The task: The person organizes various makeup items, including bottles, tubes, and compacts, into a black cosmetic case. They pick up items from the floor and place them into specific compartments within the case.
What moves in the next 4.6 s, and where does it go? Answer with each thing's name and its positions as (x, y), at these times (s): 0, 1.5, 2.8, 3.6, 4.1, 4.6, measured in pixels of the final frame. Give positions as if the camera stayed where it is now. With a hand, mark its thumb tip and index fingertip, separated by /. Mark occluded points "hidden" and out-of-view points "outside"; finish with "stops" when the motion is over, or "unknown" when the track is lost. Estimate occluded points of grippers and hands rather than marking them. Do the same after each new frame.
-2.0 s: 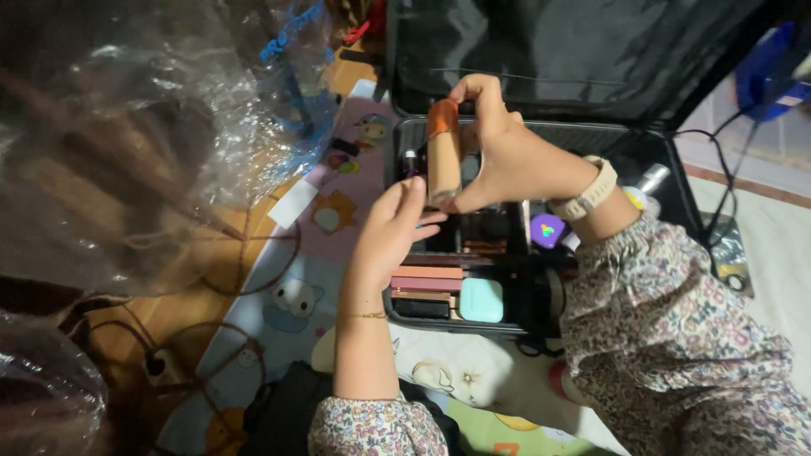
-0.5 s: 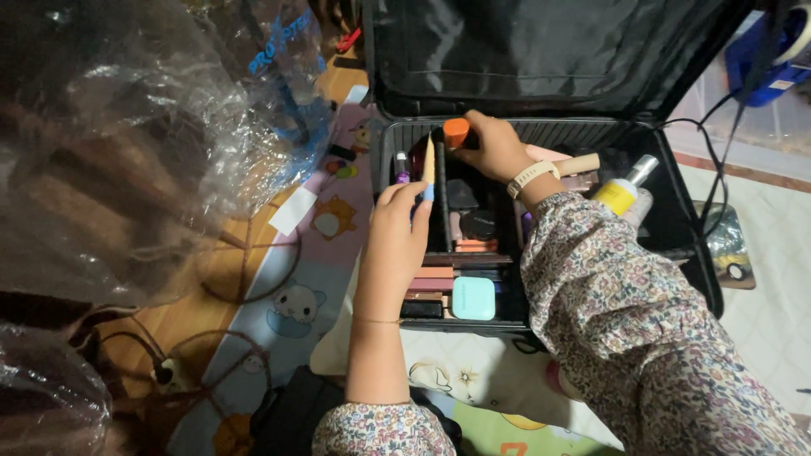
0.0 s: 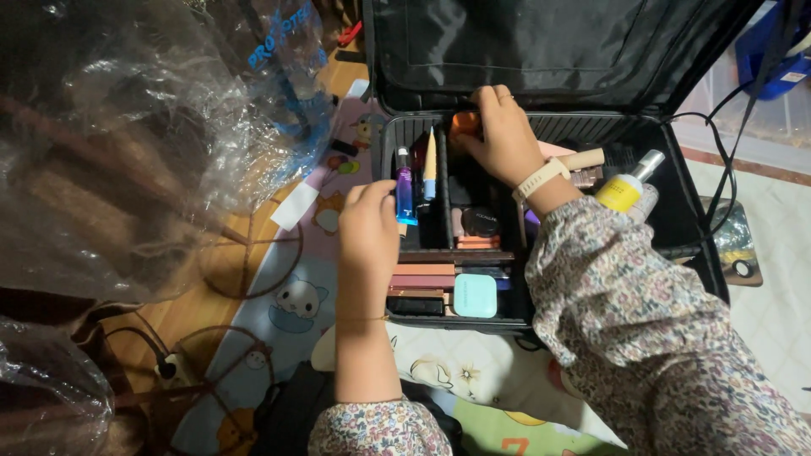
beige tube with blue cap: (430, 166) (409, 157) (397, 168) stops
bunch of pale pink square lipsticks: hidden hidden outside outside outside (740, 419)
left hand: (388, 197)/(393, 183) (400, 203)/(402, 194) outside outside outside (711, 422)/(725, 382)
right hand: (461, 143)/(475, 104) (415, 190)/(401, 174) outside outside outside (748, 443)/(764, 434)

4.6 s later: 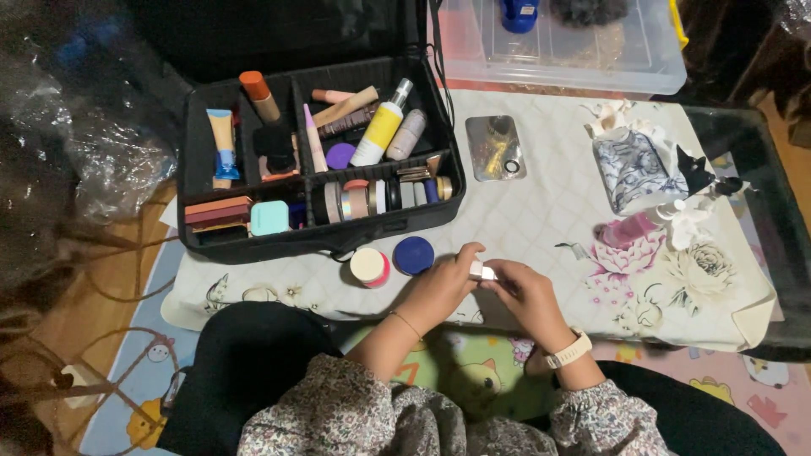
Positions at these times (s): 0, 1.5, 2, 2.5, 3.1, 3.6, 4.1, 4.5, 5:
foundation bottle with orange cap: (260, 96) (260, 96) (260, 96) (254, 84) (347, 118) stops
left hand: (473, 283)/(476, 250) (270, 154)/(272, 132) (263, 155)/(269, 130) (270, 156)/(263, 143) (268, 157)/(271, 127) (279, 152)/(284, 121) (271, 157)/(283, 114) (256, 133)/(269, 114) (259, 107)/(268, 84)
right hand: (481, 286)/(489, 276) (309, 136)/(300, 124) (305, 146)/(298, 126) (263, 99)/(263, 76) (361, 105)/(366, 90) (331, 108)/(321, 96) (301, 147)/(298, 131) (297, 140)/(293, 124) (286, 94)/(285, 94)

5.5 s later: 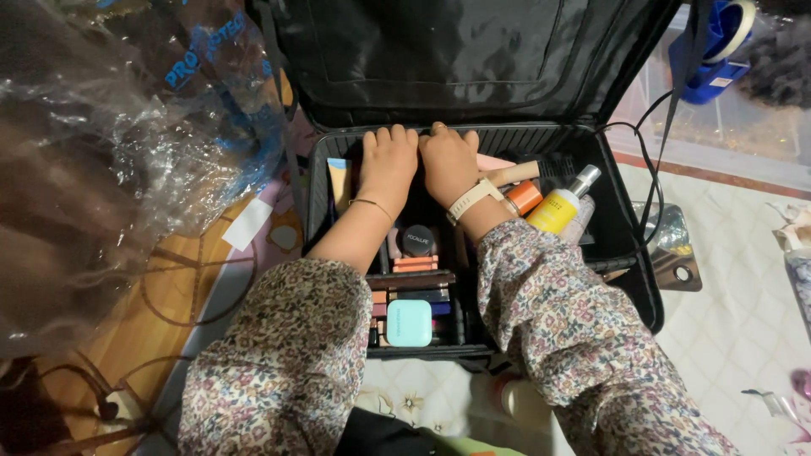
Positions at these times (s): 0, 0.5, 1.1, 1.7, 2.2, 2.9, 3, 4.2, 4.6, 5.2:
small jar with cream lid: (523, 400) (523, 400) (523, 400) (523, 400) (523, 400) (523, 400) (523, 400) (523, 400) (523, 400) (539, 407)
hot pink round jar: (508, 390) (508, 390) (508, 390) (508, 390) (508, 390) (508, 390) (508, 390) (508, 390) (508, 390) (530, 396)
left hand: (388, 158)/(404, 141) (363, 187)/(376, 172) (402, 158)/(403, 168) (393, 166)/(402, 164) (404, 161)/(416, 145) (537, 284)/(540, 261) (582, 331)/(594, 312) outside/(747, 438) (552, 436)/(565, 383) (533, 430)/(545, 407)
right hand: (432, 159)/(425, 151) (440, 260)/(419, 237) (428, 257)/(413, 223) (423, 258)/(416, 229) (429, 262)/(418, 222) (756, 323)/(743, 237) (781, 370)/(774, 294) outside/(739, 409) outside/(604, 434) (522, 436)/(557, 383)

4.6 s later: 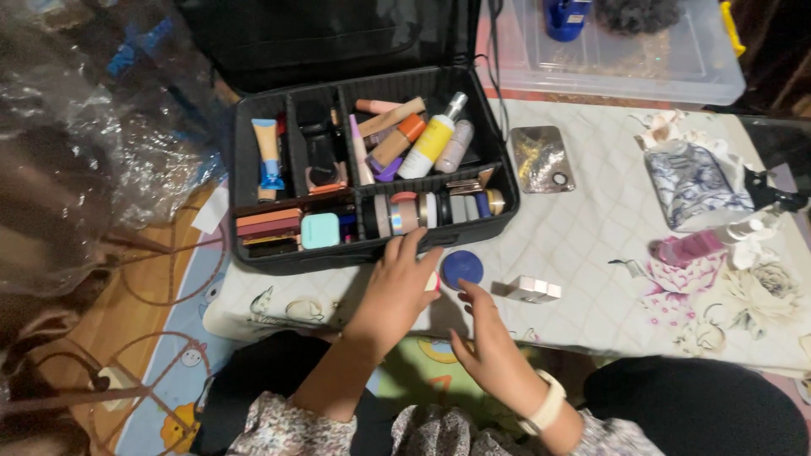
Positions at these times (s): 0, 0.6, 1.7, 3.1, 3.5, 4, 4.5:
small jar with cream lid: (430, 280) (433, 282) (259, 174) (279, 177) (340, 220) (317, 181) (262, 165)
hot pink round jar: (437, 286) (433, 292) (331, 134) (303, 118) (386, 198) (373, 181) (322, 140)
left hand: (432, 293)/(438, 250) (417, 290)/(423, 269) (263, 165)/(231, 136) (276, 167)/(241, 132) (336, 232)/(324, 183) (323, 188)/(301, 149) (270, 162)/(229, 141)
right hand: (454, 332)/(462, 278) (417, 304)/(439, 258) (329, 152)/(334, 118) (311, 142)/(305, 99) (390, 231)/(397, 181) (380, 208)/(379, 165) (332, 157)/(323, 123)

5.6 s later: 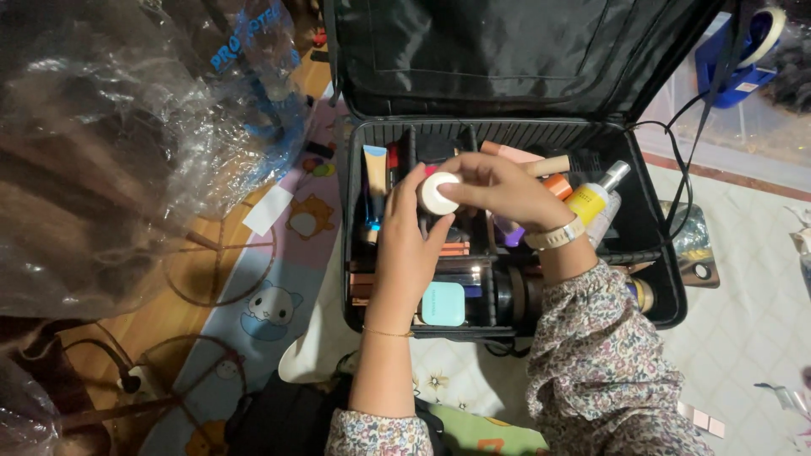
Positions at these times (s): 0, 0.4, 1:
small jar with cream lid: (440, 193) (430, 174) (433, 168)
left hand: (451, 215)/(422, 166) (410, 206)/(397, 166) (410, 205)/(401, 169)
right hand: (444, 190)/(436, 176) (430, 172)/(441, 160) (444, 194)/(446, 154)

